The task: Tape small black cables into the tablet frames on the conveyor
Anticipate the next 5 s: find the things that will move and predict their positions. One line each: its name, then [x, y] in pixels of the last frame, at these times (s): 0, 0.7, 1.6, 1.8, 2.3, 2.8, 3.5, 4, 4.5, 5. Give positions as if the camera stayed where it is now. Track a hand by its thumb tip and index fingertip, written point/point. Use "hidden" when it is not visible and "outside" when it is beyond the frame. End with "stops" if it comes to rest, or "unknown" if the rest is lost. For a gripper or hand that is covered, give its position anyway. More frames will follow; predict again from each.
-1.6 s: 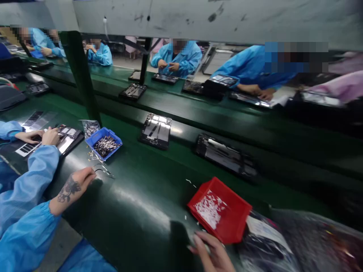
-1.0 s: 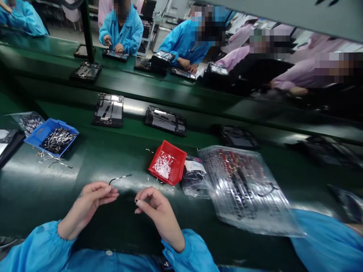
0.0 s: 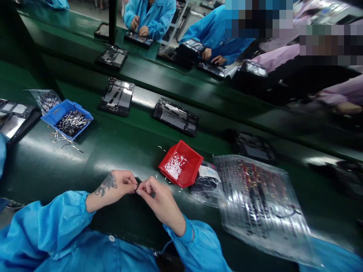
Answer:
black tablet frame with silver panels: [176, 116] [176, 116] hidden hidden [146, 124] [125, 187] [128, 191] stops
small black cable: [138, 182] [138, 185] hidden hidden [92, 130] [103, 136] [203, 174] [191, 171] [191, 164] [191, 167]

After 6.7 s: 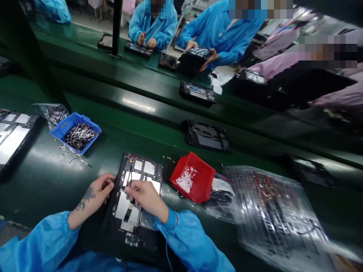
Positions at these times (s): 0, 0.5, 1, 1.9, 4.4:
black tablet frame with silver panels: [134, 206] [134, 206] [135, 205] [126, 106] [126, 106]
black tablet frame with silver panels: [208, 137] [208, 137] [208, 137] [208, 137] [149, 178]
left hand: [115, 182]/[115, 179] [117, 188]/[117, 178] [118, 188]/[118, 178] [117, 189]/[129, 187] [74, 172]/[76, 172]
right hand: [126, 188]/[131, 197] [125, 187]/[130, 197] [124, 184]/[123, 184] [130, 180]/[130, 181] [162, 149]/[156, 147]

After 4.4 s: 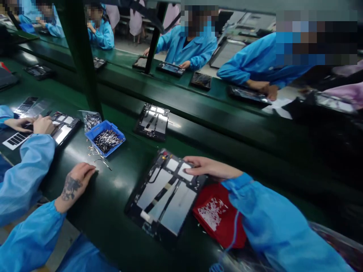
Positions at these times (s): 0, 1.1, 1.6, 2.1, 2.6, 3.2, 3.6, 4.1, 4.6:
black tablet frame with silver panels: [166, 196] [156, 206] stops
small black cable: [103, 163] hidden hidden [125, 183] [172, 208] [175, 229] [169, 230] [176, 224] [232, 227]
right hand: [184, 169]/[178, 166] outside [255, 269]/outside outside [183, 252]/[187, 257] [169, 239]/[181, 255] [169, 238]/[180, 251] [173, 230]/[181, 233] [246, 229]/[233, 230]

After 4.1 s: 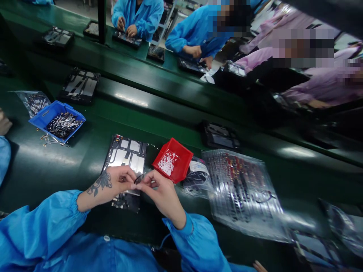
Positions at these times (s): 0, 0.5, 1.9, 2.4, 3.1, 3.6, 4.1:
black tablet frame with silver panels: [125, 166] [125, 166] [125, 166] [125, 166] [125, 166] [123, 174] [123, 174]
small black cable: [139, 178] [177, 166] [177, 161] [166, 152] [122, 169] [113, 153] [112, 155]
left hand: [138, 185]/[135, 182] [175, 173]/[176, 171] [176, 162]/[180, 165] [171, 154]/[171, 154] [114, 171]/[115, 171] [105, 162]/[108, 155] [108, 163]/[108, 154]
right hand: [137, 183]/[143, 184] [183, 162]/[177, 167] [181, 164]/[174, 161] [165, 163]/[164, 162] [125, 171]/[131, 178] [114, 162]/[114, 167] [110, 163]/[114, 168]

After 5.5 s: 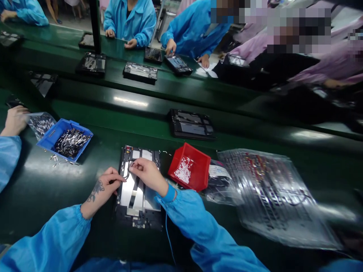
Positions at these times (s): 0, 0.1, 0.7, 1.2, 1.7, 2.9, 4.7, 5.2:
black tablet frame with silver panels: [139, 187] [139, 187] [139, 187] [139, 187] [139, 187] [123, 141] [111, 110] [111, 110]
black tablet frame with silver panels: [192, 124] [192, 124] [192, 124] [192, 124] [192, 124] hidden [135, 187] [135, 187]
left hand: [120, 180]/[126, 181] [120, 180]/[128, 180] [121, 180]/[131, 179] [121, 180]/[131, 179] [120, 180]/[131, 178] [126, 168]/[132, 154] unknown
right hand: [130, 169]/[131, 171] [132, 169]/[134, 171] [132, 168]/[131, 169] [131, 169]/[132, 167] [130, 160]/[137, 163] unknown

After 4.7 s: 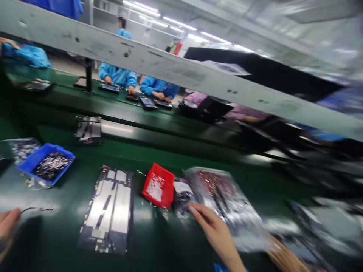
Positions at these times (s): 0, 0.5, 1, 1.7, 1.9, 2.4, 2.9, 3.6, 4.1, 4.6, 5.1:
small black cable: hidden hidden [77, 198] [130, 211] [133, 210] [136, 213] [128, 199] [166, 193] [162, 185] [159, 186] [163, 185]
right hand: [190, 209]/[186, 207] [184, 214]/[183, 218] [180, 223]/[177, 223] [137, 219]/[143, 226] [138, 214]/[145, 225] [139, 212]/[148, 224] [138, 207]/[143, 218] [169, 186]/[171, 192] [168, 189]/[162, 185] [170, 182]/[168, 193] [166, 183]/[165, 187]

